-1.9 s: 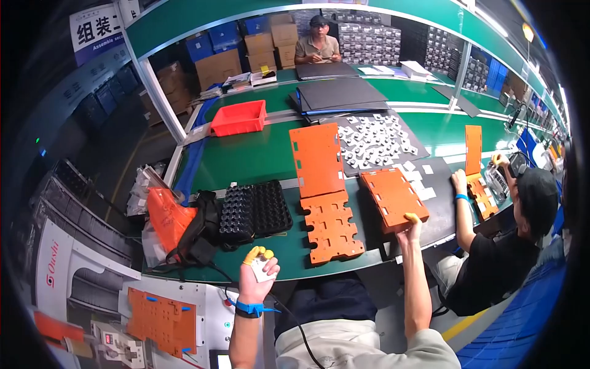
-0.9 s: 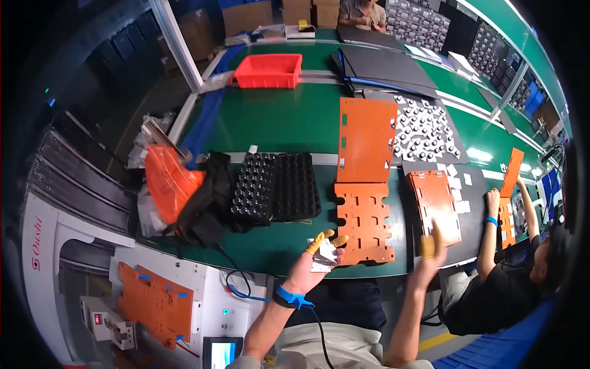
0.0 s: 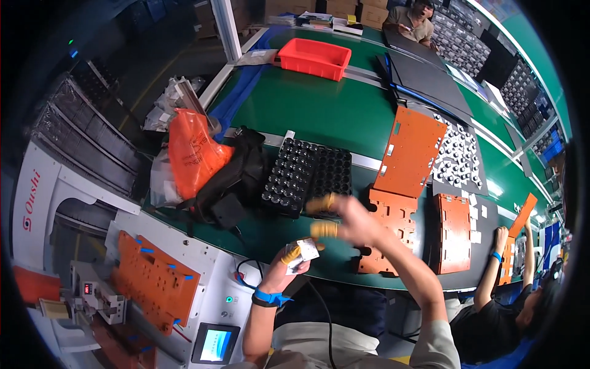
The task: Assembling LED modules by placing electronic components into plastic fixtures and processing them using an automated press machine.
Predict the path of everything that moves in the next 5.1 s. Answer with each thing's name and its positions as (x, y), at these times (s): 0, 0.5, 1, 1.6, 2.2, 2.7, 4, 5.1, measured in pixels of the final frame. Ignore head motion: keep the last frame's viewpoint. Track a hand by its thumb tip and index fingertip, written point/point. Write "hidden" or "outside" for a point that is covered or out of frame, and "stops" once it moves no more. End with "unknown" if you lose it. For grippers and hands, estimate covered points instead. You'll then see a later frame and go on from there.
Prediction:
stack of white LED boards: (299, 256) (293, 267) (291, 264) (308, 282) (319, 275) (356, 283) (306, 284) (314, 277)
white LED board: (308, 249) (301, 256) (308, 254) (328, 267) (339, 269) (406, 219) (413, 216) (413, 216)
white LED board: hidden hidden hidden hidden hidden hidden (312, 282) (326, 274)
small black lens: hidden hidden (320, 247) (335, 261) (345, 262) hidden hidden (334, 265)
left hand: (294, 245)/(314, 239) (283, 255)/(303, 244) (305, 265)/(299, 233) (336, 281)/(319, 251) (334, 269)/(333, 247) (357, 267)/(376, 264) (302, 264)/(319, 269) (323, 265)/(331, 255)
right hand: (315, 233)/(312, 208) (322, 143)/(326, 139) (324, 255)/(325, 241) (340, 269)/(340, 252) (349, 277)/(350, 254) (410, 220)/(412, 222) (291, 204)/(302, 204) (338, 275)/(343, 261)

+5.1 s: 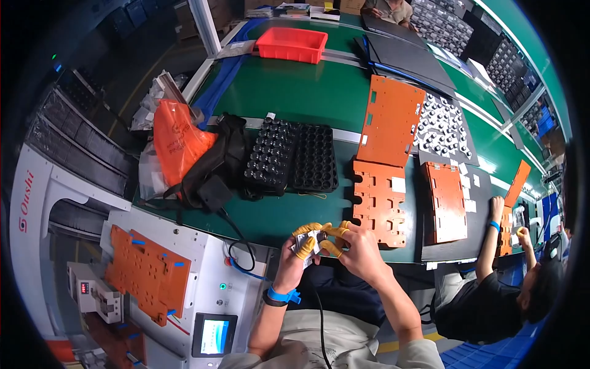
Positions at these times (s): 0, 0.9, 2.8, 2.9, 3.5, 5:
stack of white LED boards: (301, 251) (326, 258) (339, 261) (340, 260) (292, 264) (292, 254)
white LED board: (312, 244) (334, 241) (398, 206) stops
white LED board: hidden hidden hidden hidden (298, 256) (305, 244)
left hand: (310, 238)/(317, 227) (319, 231)/(339, 232) (341, 245)/(358, 250) (340, 244)/(357, 249) (288, 247)/(304, 240) (296, 244)/(304, 234)
right hand: (326, 246)/(331, 232) (344, 256)/(347, 234) (401, 204)/(402, 208) (400, 204)/(402, 208) (290, 186)/(297, 178) (322, 241)/(315, 229)

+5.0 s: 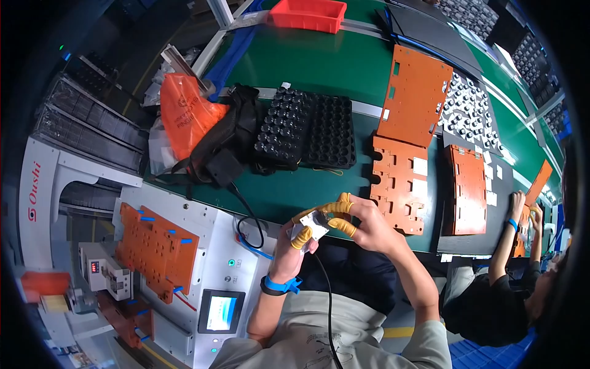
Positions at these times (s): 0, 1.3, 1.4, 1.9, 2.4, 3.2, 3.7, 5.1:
stack of white LED boards: (301, 235) (309, 238) (309, 238) (344, 261) (342, 256) (312, 259) (301, 254) (307, 248)
white LED board: (314, 226) (326, 230) (326, 231) (353, 250) (416, 214) stops
white LED board: hidden hidden hidden hidden hidden (316, 251) (304, 252) (329, 239)
small black lens: (322, 218) (332, 223) (333, 225) (365, 240) hidden hidden hidden hidden
left hand: (306, 225)/(315, 214) (337, 241)/(324, 213) (336, 240)/(325, 212) (338, 235)/(364, 246) (343, 240)/(368, 241) (313, 246)/(328, 234) (302, 244)/(318, 226) (340, 248)/(320, 214)
right hand: (333, 224)/(327, 210) (343, 231)/(340, 217) (340, 233)/(337, 217) (365, 247)/(367, 229) (418, 212)/(418, 220) (330, 160)/(337, 153) (292, 136)/(303, 134) (342, 234)/(340, 221)

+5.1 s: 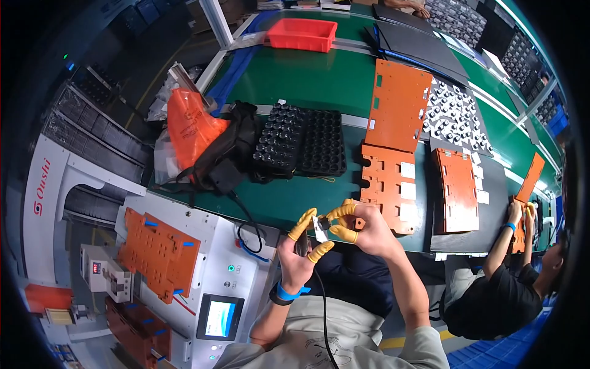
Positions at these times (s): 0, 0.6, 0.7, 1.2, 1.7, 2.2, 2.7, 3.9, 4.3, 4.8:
stack of white LED boards: (301, 244) (317, 236) (318, 234) hidden hidden hidden hidden (270, 217) (269, 221) (259, 229)
white LED board: (319, 230) (332, 229) (333, 227) (368, 205) (358, 162) (363, 163) (368, 165) stops
white LED board: hidden hidden hidden hidden hidden hidden hidden (270, 200) (267, 204) (265, 216)
small black lens: (324, 223) (339, 223) (342, 222) hidden hidden hidden hidden hidden hidden hidden
left hand: (332, 243)/(312, 213) (341, 241)/(330, 211) (340, 237)/(333, 210) (362, 202)/(357, 194) (358, 160)/(348, 158) (357, 165)/(353, 162) (358, 163)/(354, 159) (258, 200)/(274, 195) (259, 210)/(269, 193) (275, 227)/(267, 198)
right hand: (334, 230)/(331, 219) (350, 232)/(349, 219) (353, 233)/(353, 220) (367, 207)/(366, 205) (383, 191)/(380, 180) (383, 201)/(381, 189) (370, 199)/(374, 186) (290, 176)/(284, 167) (285, 137)/(294, 132) (285, 208)/(280, 197)

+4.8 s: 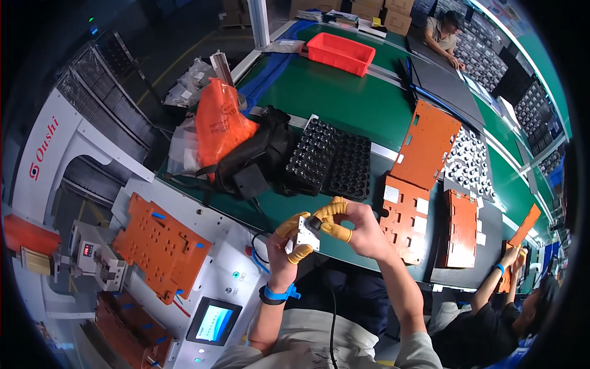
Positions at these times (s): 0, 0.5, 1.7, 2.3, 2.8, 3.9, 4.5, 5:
white LED board: (307, 234) (317, 237) (387, 237) (382, 214) (389, 214) stops
white LED board: hidden hidden hidden hidden (347, 244) (303, 235) (311, 232) (324, 237)
small black lens: hidden hidden hidden hidden hidden hidden (322, 231) (333, 237)
left hand: (309, 245)/(301, 214) (321, 245)/(309, 217) (375, 235)/(373, 229) (377, 211)/(368, 211) (350, 217)/(359, 213) (294, 239)/(306, 224) (321, 249)/(309, 216) (330, 250)/(320, 219)
right hand: (323, 228)/(318, 217) (330, 236)/(329, 220) (380, 238)/(379, 234) (399, 248)/(405, 235) (357, 254)/(366, 225) (321, 147)/(333, 147) (330, 237)/(328, 225) (342, 244)/(339, 227)

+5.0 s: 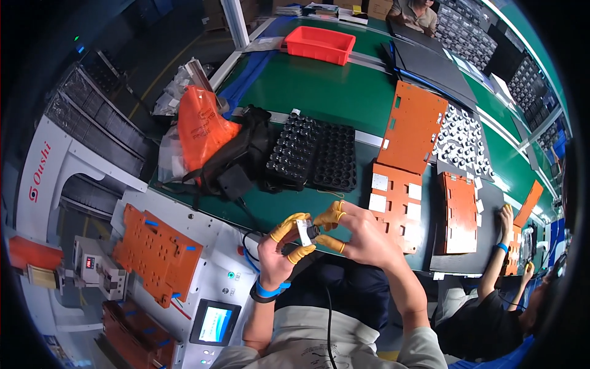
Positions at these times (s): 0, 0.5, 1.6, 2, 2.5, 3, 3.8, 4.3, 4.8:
orange hinged fixture: (397, 184) (397, 184) (397, 184) (402, 186) (401, 205) (399, 209) (173, 220) (136, 255) (134, 250)
white LED board: (304, 232) (336, 222) (373, 226) (379, 222) hidden hidden hidden hidden hidden
small black lens: (313, 232) (341, 220) hidden hidden hidden hidden hidden hidden hidden
left hand: (313, 245)/(300, 215) (337, 231)/(326, 211) (370, 221)/(360, 228) (367, 220)/(362, 224) (372, 244)/(364, 234) (376, 253)/(363, 240) (217, 298)/(204, 298) (168, 292)/(158, 293) (161, 286)/(154, 285)
right hand: (322, 239)/(318, 221) (342, 231)/(347, 216) (425, 192)/(428, 179) (432, 118)/(443, 117) (423, 232)/(428, 218) (419, 245)/(406, 235) (240, 240)/(228, 209) (154, 250)/(150, 241) (151, 245)/(153, 249)

